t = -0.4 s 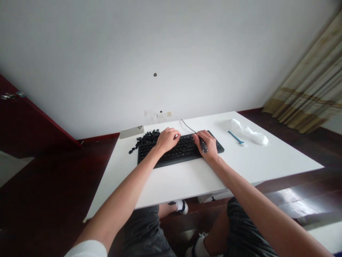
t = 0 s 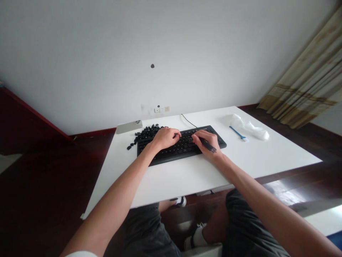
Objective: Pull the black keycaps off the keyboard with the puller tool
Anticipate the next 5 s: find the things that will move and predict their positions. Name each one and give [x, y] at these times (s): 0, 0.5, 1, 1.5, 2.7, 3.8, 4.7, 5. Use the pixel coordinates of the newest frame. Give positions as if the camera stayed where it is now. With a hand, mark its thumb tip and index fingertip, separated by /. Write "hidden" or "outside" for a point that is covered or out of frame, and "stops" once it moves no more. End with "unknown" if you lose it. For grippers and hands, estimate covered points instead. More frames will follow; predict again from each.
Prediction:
dark grey keycap puller tool: [206, 144] [211, 121] [198, 131] [198, 130] [194, 126] [190, 128] [193, 132] [194, 130]
left hand: [178, 136]/[181, 137] [181, 144]/[185, 146] [180, 145]/[185, 147] [180, 145]/[185, 147] [180, 144]/[184, 146] [186, 155]/[184, 147] [188, 153]/[180, 143] [188, 154]/[183, 147]
right hand: [194, 136]/[194, 141] [194, 118]/[197, 130] [183, 129]/[192, 138] [184, 128]/[192, 139] [186, 131]/[192, 138] [182, 131]/[189, 137] [183, 133]/[185, 139] [183, 134]/[187, 141]

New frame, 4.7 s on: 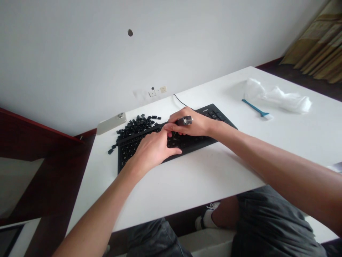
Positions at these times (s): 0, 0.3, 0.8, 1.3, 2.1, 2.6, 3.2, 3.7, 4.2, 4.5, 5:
dark grey keycap puller tool: [183, 122] [183, 120] [183, 119] [187, 117] [182, 116] [179, 120] [186, 125] [188, 140] [197, 160] [198, 158] [199, 161]
left hand: [181, 151]/[170, 138] [180, 152]/[174, 143] [181, 151]/[174, 142] [181, 151]/[175, 142] [180, 150]/[175, 142] [179, 150]/[175, 141] [180, 150]/[175, 142] [180, 148]/[173, 146] [180, 149]/[178, 145] [182, 148]/[188, 130] [185, 146]/[196, 133]
right hand: [166, 127]/[173, 134] [168, 129]/[175, 136] [168, 131]/[174, 138] [167, 125]/[180, 131] [169, 123]/[182, 130] [169, 125]/[184, 134] [169, 137]/[176, 143] [176, 147]/[179, 151] [182, 155]/[177, 152] [183, 154]/[178, 148] [182, 156]/[181, 157]

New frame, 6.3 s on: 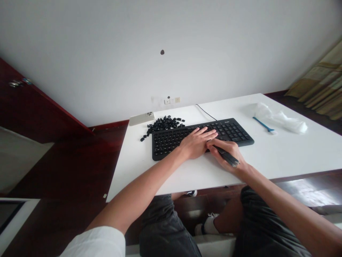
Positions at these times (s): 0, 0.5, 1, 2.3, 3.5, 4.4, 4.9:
dark grey keycap puller tool: [226, 155] [231, 151] [234, 144] [237, 143] [206, 113] [200, 110] [197, 112]
left hand: [208, 143]/[218, 134] [213, 139]/[215, 133] [196, 126]/[199, 118] [213, 155]/[215, 129] [188, 129]/[188, 127] stops
right hand: [212, 149]/[210, 152] [217, 141]/[214, 144] [224, 134]/[223, 129] [222, 132]/[222, 133] [194, 109]/[197, 115] [189, 117]/[195, 126] [190, 119]/[193, 127]

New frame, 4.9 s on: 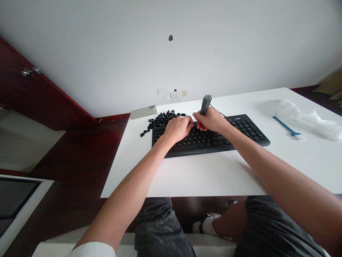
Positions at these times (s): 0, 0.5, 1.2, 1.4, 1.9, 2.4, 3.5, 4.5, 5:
dark grey keycap puller tool: [205, 107] [210, 105] [201, 118] [200, 119] [202, 116] [204, 112] [207, 131] [204, 132] [208, 129]
left hand: [191, 124]/[190, 124] [191, 125]/[191, 124] [191, 125]/[191, 124] [191, 125]/[191, 125] [191, 125]/[190, 126] [193, 126]/[191, 126] [192, 126]/[194, 126] [197, 124]/[199, 126] [198, 124]/[201, 128]
right hand: [195, 116]/[198, 124] [195, 116]/[199, 122] [202, 121]/[202, 123] [203, 120]/[200, 122] [204, 119]/[199, 119] [198, 120]/[198, 122] [206, 124]/[198, 128] [204, 126]/[196, 129] [206, 123]/[204, 125]

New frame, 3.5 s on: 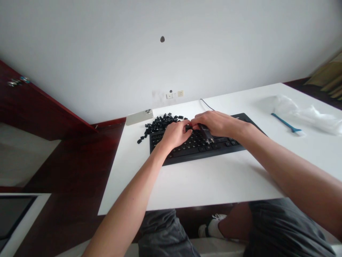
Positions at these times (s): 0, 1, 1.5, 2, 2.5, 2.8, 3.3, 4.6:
dark grey keycap puller tool: [206, 133] [203, 135] [208, 132] [220, 110] [221, 112] [217, 113] [213, 116] [204, 114]
left hand: [190, 130]/[192, 129] [195, 127]/[197, 128] [196, 126]/[200, 130] [176, 119]/[178, 117] [198, 123]/[198, 124] [196, 122]/[197, 122] [194, 129]/[195, 127] [193, 127]/[194, 127]
right hand: [205, 126]/[196, 131] [202, 129]/[195, 132] [205, 126]/[203, 128] [202, 117]/[213, 122] [199, 121]/[206, 126] [197, 119]/[202, 123] [199, 118]/[205, 121] [203, 120]/[205, 126]

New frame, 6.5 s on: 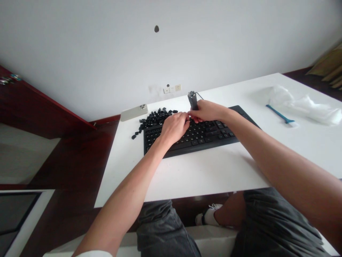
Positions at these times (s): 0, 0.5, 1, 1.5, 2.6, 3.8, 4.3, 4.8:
dark grey keycap puller tool: [193, 102] [190, 100] [199, 101] [202, 108] [199, 127] [197, 133] [196, 131] [197, 116]
left hand: [187, 121]/[188, 121] [187, 120]/[188, 121] [187, 121]/[188, 121] [187, 121]/[188, 121] [190, 121]/[187, 123] [190, 120]/[192, 125] [192, 123]/[193, 129] [194, 119]/[196, 121]
right hand: [190, 115]/[197, 120] [190, 115]/[195, 120] [195, 110]/[199, 117] [191, 114]/[198, 118] [201, 120]/[193, 124] [199, 122]/[190, 122] [198, 121]/[193, 121] [191, 117]/[191, 116]

